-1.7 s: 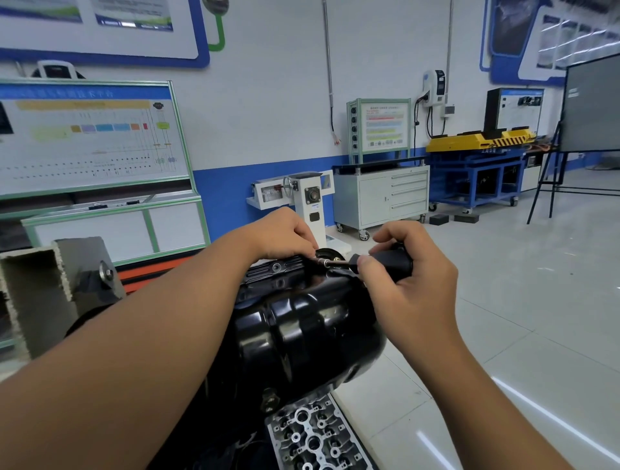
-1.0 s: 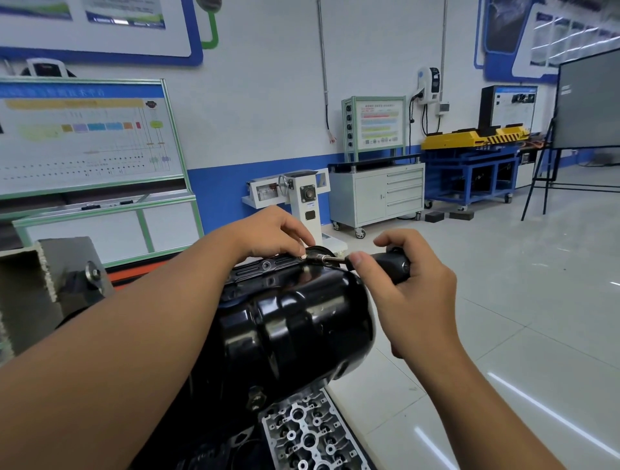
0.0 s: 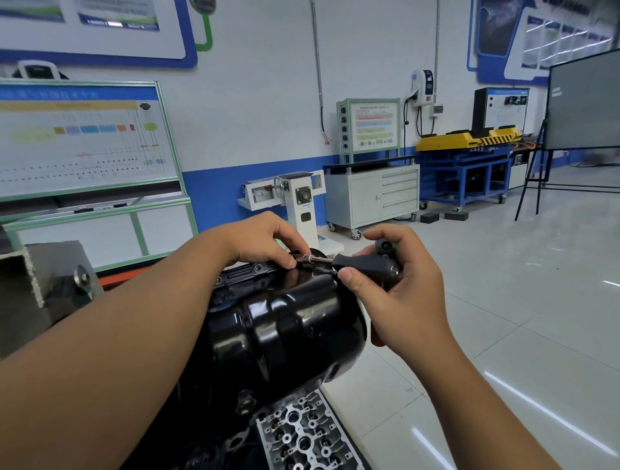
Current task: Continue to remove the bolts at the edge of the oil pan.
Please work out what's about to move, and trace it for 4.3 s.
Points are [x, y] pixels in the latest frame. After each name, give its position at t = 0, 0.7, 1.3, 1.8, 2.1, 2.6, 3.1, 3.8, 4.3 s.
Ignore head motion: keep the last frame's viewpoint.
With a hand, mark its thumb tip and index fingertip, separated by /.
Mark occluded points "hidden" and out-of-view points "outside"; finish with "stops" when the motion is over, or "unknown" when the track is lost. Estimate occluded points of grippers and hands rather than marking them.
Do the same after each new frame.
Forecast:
red-handled ratchet wrench: [380, 315] [436, 359] [399, 279] [410, 274] [409, 332] [413, 363] hidden hidden hidden
left hand: [290, 263]/[307, 255] [297, 260]/[312, 258] [293, 246]/[310, 249] [290, 246]/[301, 250] [291, 248]/[299, 254] [312, 263]/[324, 263] [311, 258]/[319, 258] [313, 252]/[312, 258] [312, 250]/[314, 256]
right hand: [343, 273]/[364, 236] [383, 228]/[378, 278] [350, 263]/[377, 264] [366, 251]/[373, 254] [366, 261]/[386, 249] [369, 250]/[379, 260] [351, 260]/[371, 290] [331, 267]/[347, 281] [344, 253]/[370, 292]

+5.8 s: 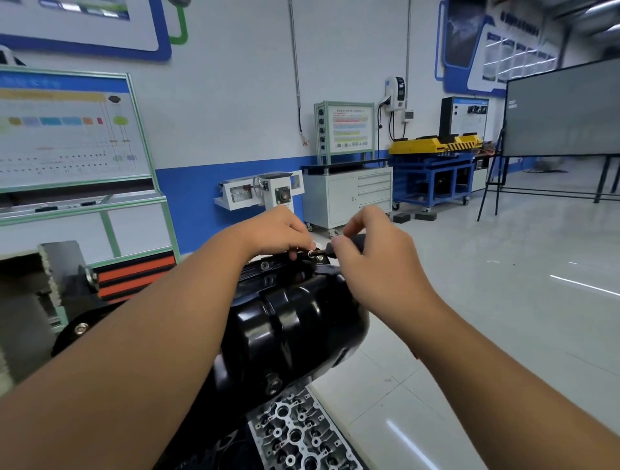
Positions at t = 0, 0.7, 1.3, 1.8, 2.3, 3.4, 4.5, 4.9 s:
black-handled socket driver: [337, 248] [343, 261] [347, 251] [347, 259] [353, 260] [355, 262] [372, 272] [376, 271]
red-handled ratchet wrench: hidden [399, 358] [382, 346] [368, 337] [388, 367] hidden [383, 366] [374, 360]
left hand: [314, 246]/[309, 256] [316, 238]/[312, 244] [313, 231]/[311, 246] [302, 237]/[298, 252] [305, 237]/[293, 252] [305, 244]/[306, 249] [295, 255]/[307, 256] [298, 253]/[309, 258]
right hand: [338, 235]/[344, 235] [342, 259]/[358, 252] [350, 243]/[358, 236] [364, 226]/[367, 242] [368, 237]/[373, 251] [367, 257]/[377, 245] [382, 267]/[394, 269] [389, 267]/[403, 272]

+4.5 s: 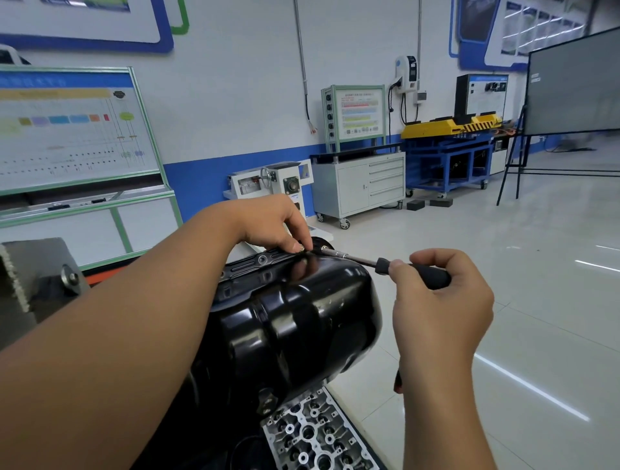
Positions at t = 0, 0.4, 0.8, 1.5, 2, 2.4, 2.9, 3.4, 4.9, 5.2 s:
black-handled socket driver: [384, 266] [389, 265] [377, 265] [379, 273] [380, 273] [377, 266] [378, 267] [379, 270] [355, 257] [361, 258]
red-handled ratchet wrench: [399, 378] [388, 371] [368, 374] [369, 384] [368, 385] [364, 376] [364, 380] [367, 384] hidden hidden
left hand: [297, 247]/[310, 248] [300, 245]/[312, 250] [299, 244]/[313, 250] [297, 250]/[315, 250] [298, 243]/[313, 250] [297, 243]/[312, 249] [299, 249]/[309, 248] [298, 246]/[310, 247] [287, 234]/[306, 247] [291, 235]/[307, 246]
right hand: [396, 259]/[410, 262] [405, 260]/[422, 266] [392, 262]/[408, 270] [395, 270]/[409, 278] [395, 269]/[410, 278] [394, 266]/[409, 274] [393, 265]/[408, 274] [396, 267]/[411, 277] [365, 244]/[387, 247] [374, 244]/[392, 248]

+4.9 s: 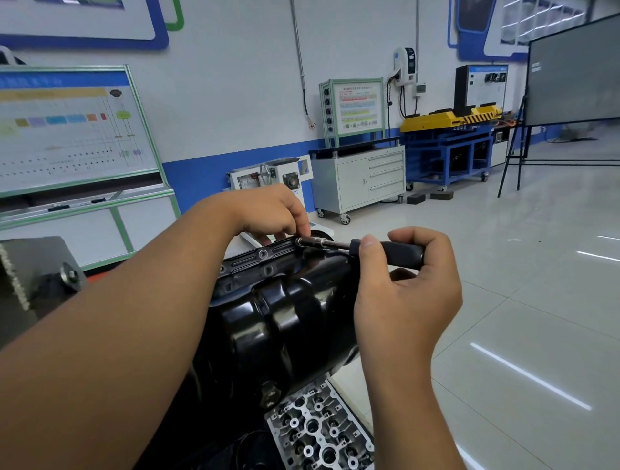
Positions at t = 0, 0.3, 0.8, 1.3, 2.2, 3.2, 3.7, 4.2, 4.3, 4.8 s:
black-handled socket driver: [356, 248] [362, 248] [357, 243] [352, 245] [360, 245] [357, 244] [356, 245] [358, 245] [362, 245] [376, 249]
left hand: [288, 228]/[306, 240] [291, 229]/[308, 239] [291, 227]/[307, 240] [293, 228]/[308, 239] [293, 233]/[312, 242] [293, 239]/[311, 239] [290, 238]/[310, 240] [291, 239]/[311, 240] [291, 240]/[310, 241] [294, 247]/[314, 241]
right hand: [366, 235]/[388, 237] [375, 234]/[394, 238] [379, 218]/[383, 229] [375, 219]/[367, 215] [375, 243]/[394, 191] [371, 238]/[374, 211] [360, 238]/[376, 208] [366, 223]/[378, 218] [378, 221]/[381, 227] [396, 234]/[399, 242]

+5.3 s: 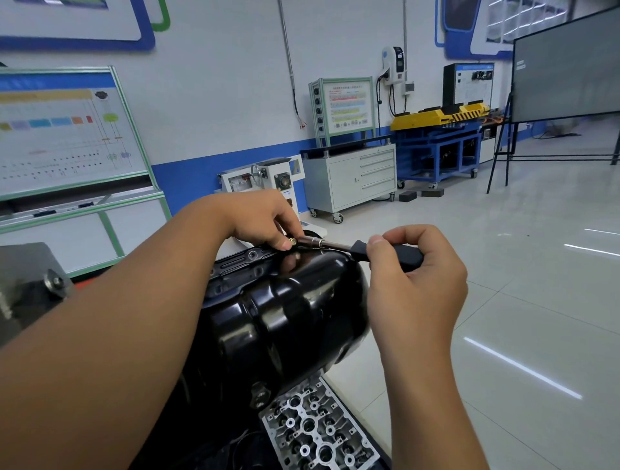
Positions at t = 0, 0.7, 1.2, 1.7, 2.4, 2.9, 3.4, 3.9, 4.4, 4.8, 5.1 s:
black-handled socket driver: [359, 250] [361, 252] [361, 253] [360, 247] [369, 261] [365, 255] [365, 258] [357, 247] [376, 248] [379, 238] [377, 235]
red-handled ratchet wrench: hidden hidden hidden hidden hidden hidden hidden hidden hidden [396, 355] [410, 340]
left hand: [286, 244]/[303, 241] [288, 245]/[301, 244] [291, 245]/[295, 235] [288, 222]/[310, 226] [295, 219]/[305, 220] [293, 209]/[304, 210] [288, 195]/[305, 195] [320, 215]/[322, 219] [370, 255]/[377, 256] [375, 243]/[364, 256] [377, 239]/[362, 252]
right hand: [377, 237]/[380, 245] [378, 240]/[381, 245] [379, 239]/[384, 243] [381, 238]/[386, 246] [387, 249]/[388, 255] [381, 246]/[383, 250] [383, 250]/[385, 254] [359, 242]/[369, 243] [365, 247]/[374, 228] [427, 301]/[440, 270] [446, 300]/[447, 289]

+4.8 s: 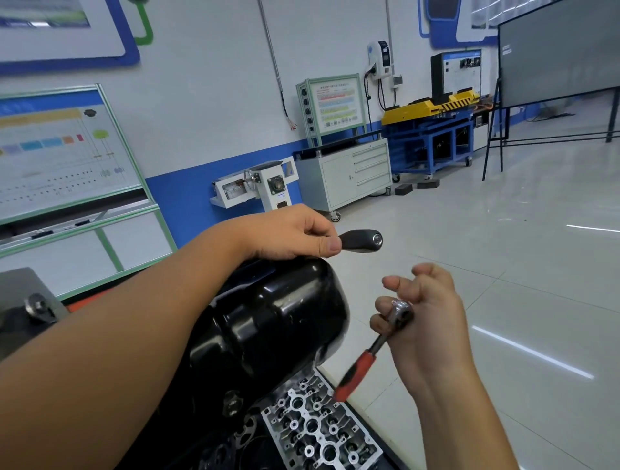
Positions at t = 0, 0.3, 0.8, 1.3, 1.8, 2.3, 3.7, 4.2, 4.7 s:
black-handled socket driver: [349, 240] [346, 238] [345, 235] [349, 239] [344, 235] [346, 240] [329, 244] [328, 251] [339, 249]
red-handled ratchet wrench: [370, 355] [388, 338] [392, 416] [413, 322] [393, 286] [410, 290] [380, 244] [374, 262] [400, 328]
left hand: [346, 246]/[335, 259] [346, 242]/[332, 256] [344, 240]/[331, 256] [343, 246]/[332, 258] [342, 238]/[329, 255] [341, 249]/[329, 257] [291, 196]/[288, 226] [283, 226]/[282, 238] [287, 234]/[278, 251]
right hand: [397, 299]/[410, 268] [419, 297]/[422, 285] [387, 376]/[374, 379] [391, 263]/[378, 274] [392, 213]/[389, 213] [390, 233]/[387, 229] [345, 238]/[347, 247] [346, 255]/[350, 252] [355, 229]/[362, 258]

